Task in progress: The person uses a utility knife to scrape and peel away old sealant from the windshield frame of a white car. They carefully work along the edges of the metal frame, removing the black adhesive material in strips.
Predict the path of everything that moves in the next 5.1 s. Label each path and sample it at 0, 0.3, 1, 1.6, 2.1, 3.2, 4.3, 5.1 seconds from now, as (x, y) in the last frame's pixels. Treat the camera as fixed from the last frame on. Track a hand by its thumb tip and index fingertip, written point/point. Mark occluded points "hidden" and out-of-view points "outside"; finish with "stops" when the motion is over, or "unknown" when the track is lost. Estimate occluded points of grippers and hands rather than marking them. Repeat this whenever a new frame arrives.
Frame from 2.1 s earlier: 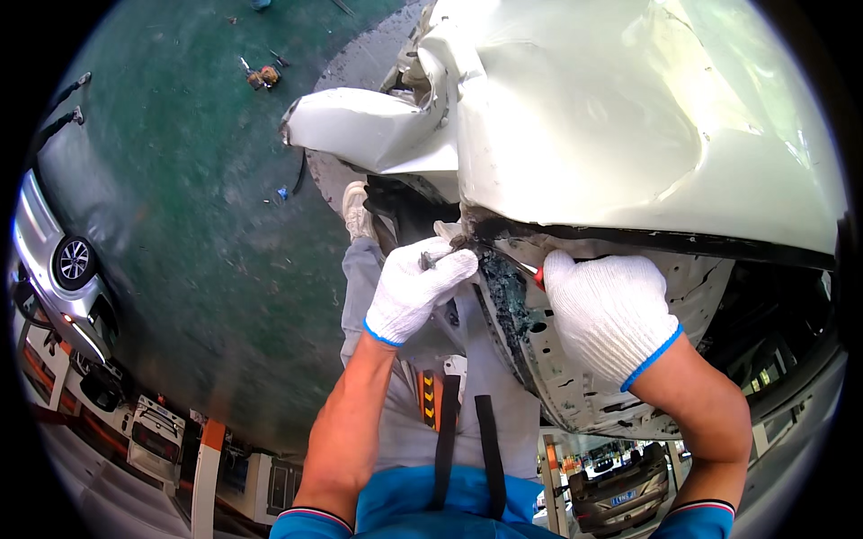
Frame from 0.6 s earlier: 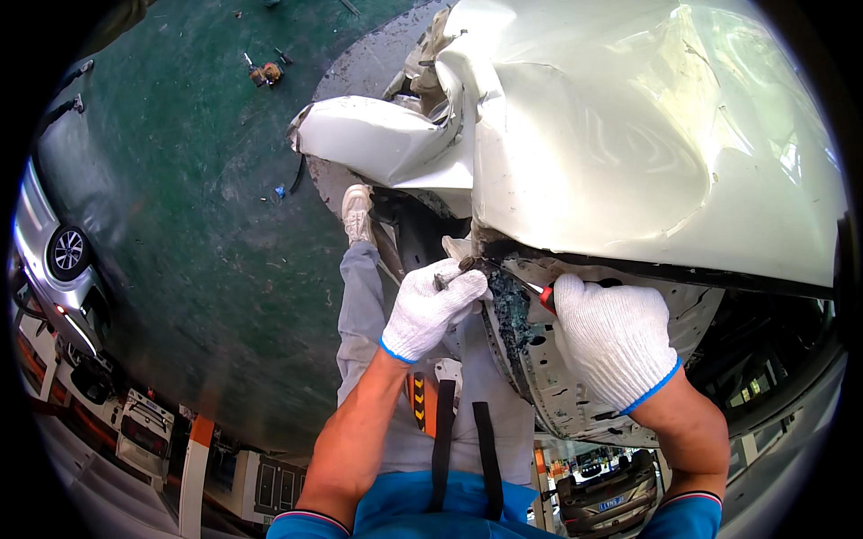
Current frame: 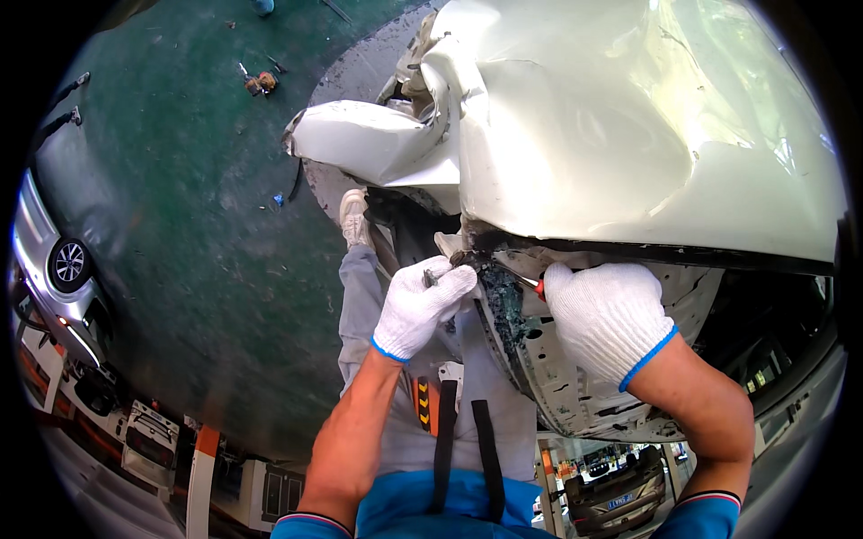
red and black utility knife: (541, 288) (548, 296) (540, 293) (540, 293) (537, 290) (556, 321) (551, 317) (492, 344)
left hand: (470, 272)/(462, 294) (471, 273)/(474, 289) (469, 275)/(471, 288) (470, 276)/(471, 286) (463, 272)/(468, 276) (461, 265)/(454, 278) (460, 262)/(455, 273) (459, 260)/(457, 263)
right hand: (570, 301)/(573, 293) (572, 315)/(581, 306) (570, 319)/(575, 303) (567, 312)/(573, 304) (566, 312)/(569, 301) (578, 340)/(583, 329) (570, 333)/(575, 324) (504, 353)/(510, 339)

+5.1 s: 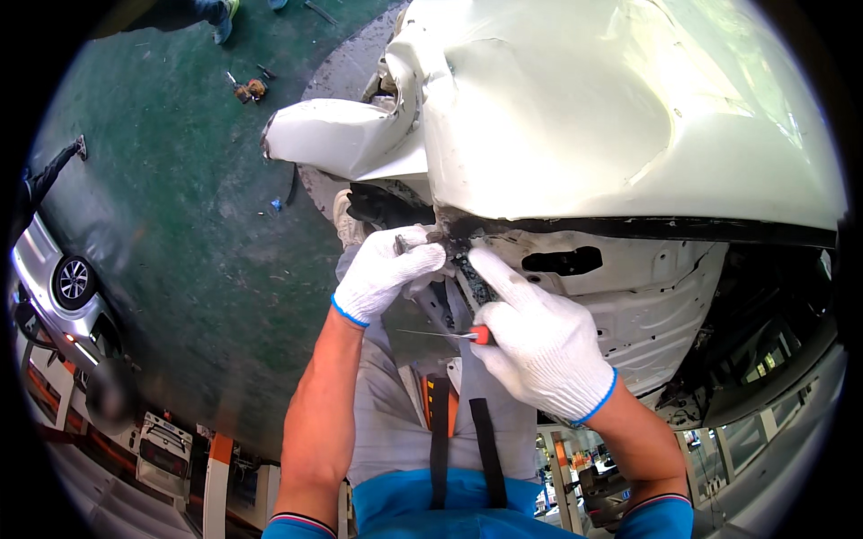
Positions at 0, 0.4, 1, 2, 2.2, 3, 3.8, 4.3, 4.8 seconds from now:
red and black utility knife: (479, 336) (469, 329) (544, 316) (514, 264) (515, 265) (519, 266) (556, 295) (533, 277) (520, 269)
strip of black sealant: (427, 239) (432, 240) (434, 255) (443, 260) (446, 263) (440, 259) (433, 252) (446, 266) (448, 265)
left hand: (442, 250)/(442, 253) (441, 250)/(442, 261) (452, 253)/(462, 281) (463, 266)/(466, 285) (465, 270)/(460, 293) (459, 268)/(457, 286) (450, 256)/(457, 278) (464, 268)/(473, 287) (465, 269)/(456, 298)
right hand: (493, 345)/(497, 330) (484, 342)/(490, 329) (535, 334)/(548, 307) (536, 283)/(553, 275) (541, 287)/(559, 276) (554, 280)/(561, 275) (555, 317)/(581, 301) (539, 299)/(563, 284) (541, 288)/(558, 278)

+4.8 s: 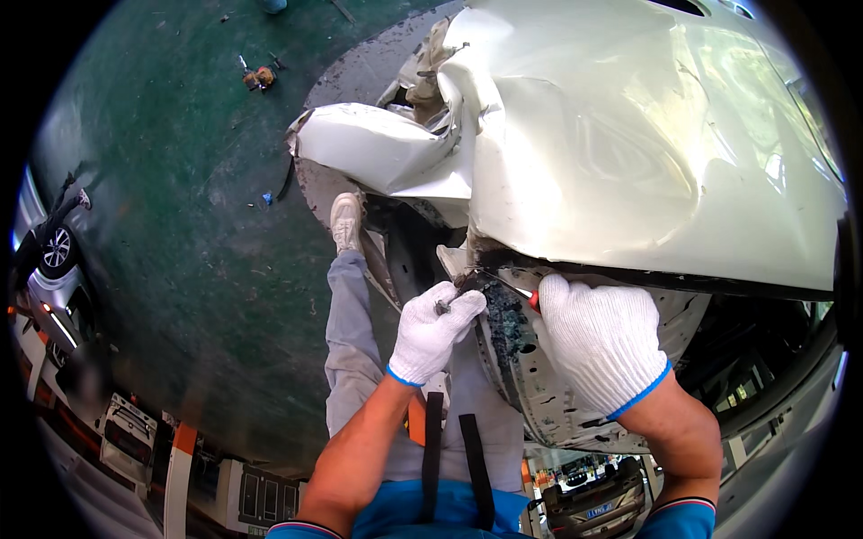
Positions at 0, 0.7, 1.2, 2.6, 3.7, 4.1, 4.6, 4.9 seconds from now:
red and black utility knife: (534, 299) (539, 305) (535, 302) (537, 325) (478, 318) (478, 330) (471, 326) (464, 324)
strip of black sealant: (461, 287) (455, 284) (452, 281) (446, 273) (447, 252) (449, 250) (449, 247) (447, 241)
left hand: (477, 293)/(466, 319) (471, 294)/(464, 309) (466, 293)/(467, 305) (460, 285)/(446, 300) (458, 269)/(454, 275) (458, 260)/(441, 281) (457, 257)/(442, 280) (454, 252)/(439, 272)
right hand: (551, 319)/(568, 310) (562, 311)/(573, 313) (563, 328)/(570, 317) (545, 337)/(561, 334) (468, 330)/(489, 319) (460, 342)/(479, 332) (457, 336)/(474, 316) (457, 337)/(472, 328)

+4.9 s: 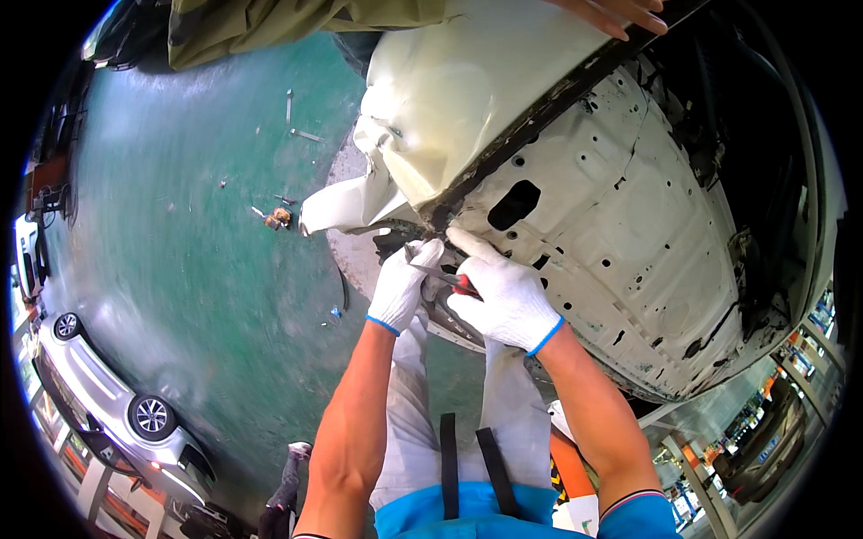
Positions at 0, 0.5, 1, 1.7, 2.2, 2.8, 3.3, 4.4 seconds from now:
red and black utility knife: (462, 284) (456, 285) (450, 267) (516, 313) (537, 290) (512, 230) (486, 228) (492, 222)
strip of black sealant: (427, 239) (428, 240) (426, 238) (422, 237) (432, 253) (454, 261) (463, 261) (473, 262)
left hand: (436, 242)/(436, 263) (437, 243)/(435, 262) (436, 239)/(435, 265) (440, 237)/(443, 252) (446, 244)/(457, 266) (463, 255)/(477, 270) (474, 254)/(479, 278) (480, 252)/(485, 277)
right hand: (461, 296)/(474, 286) (459, 291)/(467, 282) (460, 273)/(465, 266) (503, 324)/(521, 316) (529, 303)/(540, 286) (527, 243)/(527, 222) (507, 222)/(511, 216) (508, 209)/(514, 206)

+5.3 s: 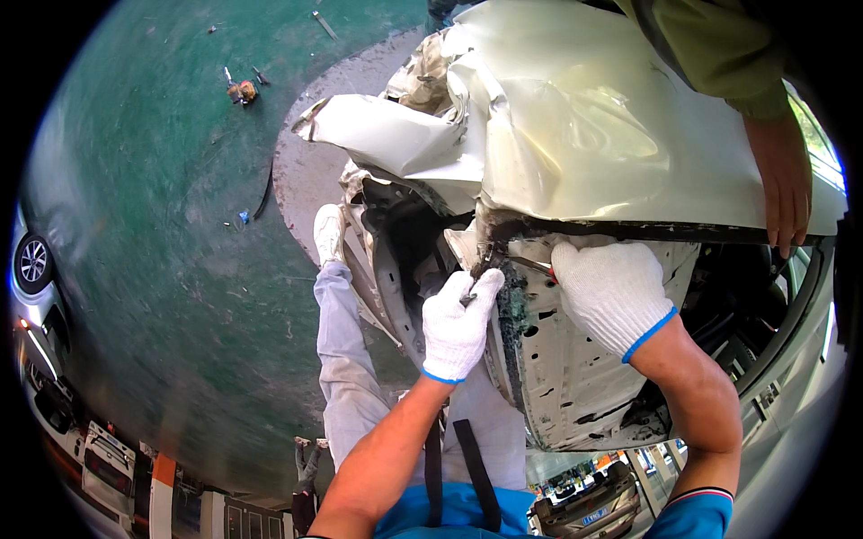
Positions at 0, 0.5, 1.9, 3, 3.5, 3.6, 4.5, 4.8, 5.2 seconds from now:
red and black utility knife: (552, 274) (551, 273) (540, 271) (497, 322) (497, 334) (505, 336) (554, 283) (544, 279) (548, 299)
strip of black sealant: (477, 274) (475, 273) (464, 266) (459, 264) (460, 256) (463, 254) (468, 268) (460, 264) (453, 257)
left hand: (493, 277)/(477, 301) (490, 276)/(480, 297) (481, 274)/(469, 292) (475, 269)/(472, 282) (481, 261)/(474, 278) (482, 259)/(476, 276) (487, 272)/(481, 290) (476, 270)/(469, 285) (473, 264)/(467, 275)
right hand: (569, 271)/(581, 269) (570, 272)/(579, 270) (569, 279)/(569, 273) (497, 330)/(511, 321) (492, 343)/(506, 329) (495, 350)/(510, 334) (561, 301)/(572, 288) (556, 294)/(567, 281) (557, 313)/(563, 304)

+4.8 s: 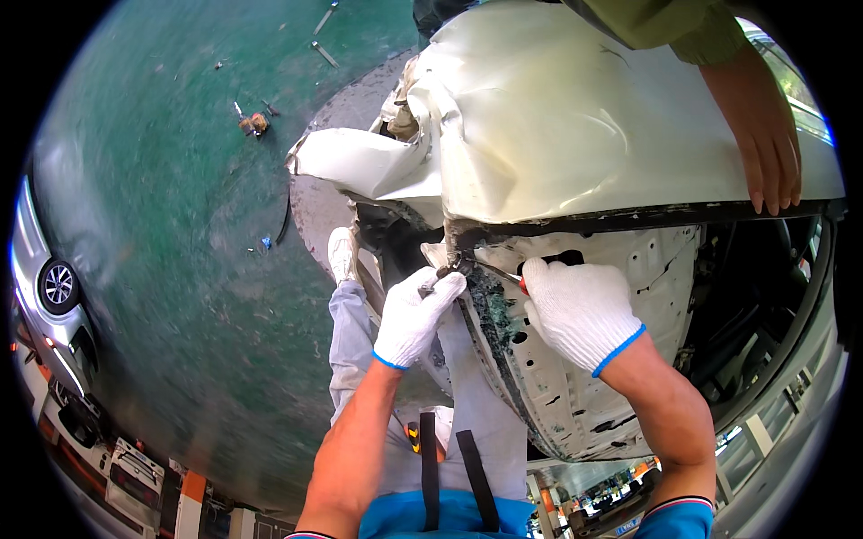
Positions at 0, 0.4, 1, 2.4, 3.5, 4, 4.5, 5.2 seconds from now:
red and black utility knife: (523, 284) (529, 304) (473, 319) (485, 328) (519, 318) (534, 284) (545, 285) (556, 301)
strip of black sealant: (442, 275) (434, 269) (434, 265) (433, 265) (435, 266) (456, 283) (486, 287) (462, 279)
left hand: (457, 280)/(453, 295) (453, 274)/(450, 285) (450, 273)/(455, 269) (450, 271)/(451, 272) (453, 272)/(451, 283) (473, 283)/(477, 295) (502, 293)/(484, 319) (475, 285)/(461, 308)
right hand: (537, 299)/(547, 285) (539, 318)/(545, 308) (474, 331)/(483, 319) (476, 337)/(485, 319) (496, 335)/(500, 314) (530, 303)/(539, 278) (527, 306)/(545, 282) (541, 328)/(552, 287)

